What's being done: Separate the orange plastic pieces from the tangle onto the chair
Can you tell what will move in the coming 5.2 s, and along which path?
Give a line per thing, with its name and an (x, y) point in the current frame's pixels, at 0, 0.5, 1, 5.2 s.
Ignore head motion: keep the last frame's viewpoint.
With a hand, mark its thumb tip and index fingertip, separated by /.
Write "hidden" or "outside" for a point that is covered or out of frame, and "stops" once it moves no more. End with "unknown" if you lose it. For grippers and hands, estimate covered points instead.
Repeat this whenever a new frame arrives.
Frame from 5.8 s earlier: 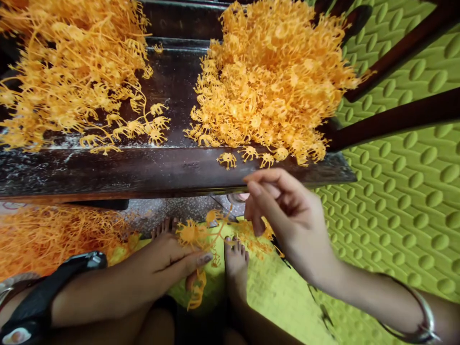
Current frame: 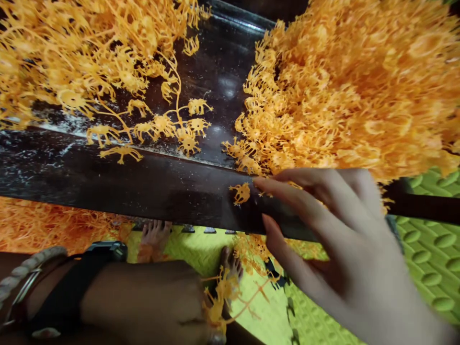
orange plastic sprig with branching stems: hidden (236, 312) (250, 298) hidden
right hand: (269, 226)/(258, 190) (276, 315)/(268, 311) (289, 329)/(287, 338) unknown

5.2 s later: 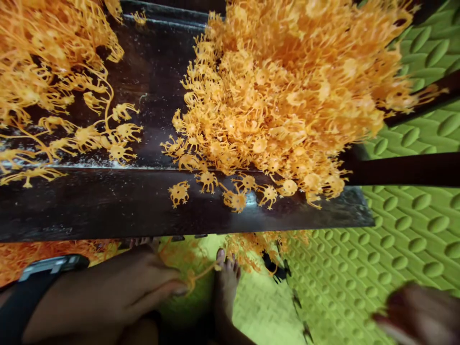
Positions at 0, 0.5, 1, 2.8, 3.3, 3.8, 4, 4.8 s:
orange plastic sprig with branching stems: hidden hidden hidden (207, 276) (208, 263) (214, 293) (218, 311) (197, 280)
small orange plastic flower piece: hidden hidden hidden (350, 240) (252, 181) (251, 176) stops

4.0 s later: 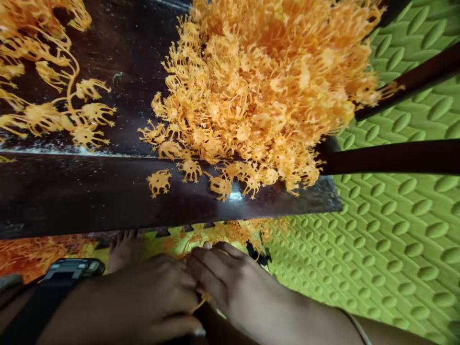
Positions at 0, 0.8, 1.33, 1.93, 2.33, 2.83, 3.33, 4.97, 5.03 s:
orange plastic sprig with branching stems: (201, 299) (181, 272) (184, 289) (187, 288) (170, 287) (164, 256) (172, 302) (181, 323) (176, 301)
left hand: (192, 316)/(185, 318) (165, 266)/(175, 272) (166, 317)/(167, 328) (164, 316)/(161, 327) outside (143, 254)/(162, 254) (148, 261)/(154, 260) (195, 234)/(196, 253) (190, 229)/(191, 245)
right hand: (200, 284)/(187, 265) (210, 312)/(204, 284) (191, 266)/(196, 256) (205, 284)/(197, 267) (172, 307)/(183, 314) (223, 282)/(216, 285) (231, 280)/(210, 287) unknown

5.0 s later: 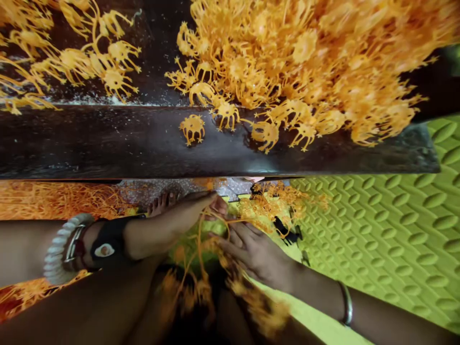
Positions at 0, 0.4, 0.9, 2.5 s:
orange plastic sprig with branching stems: (212, 259) (206, 209) (224, 199) hidden
left hand: (224, 194)/(225, 210) (214, 184)/(216, 200) (224, 222)/(214, 239) unknown
right hand: (236, 247)/(212, 234) (246, 229)/(230, 220) (240, 210)/(234, 199) unknown

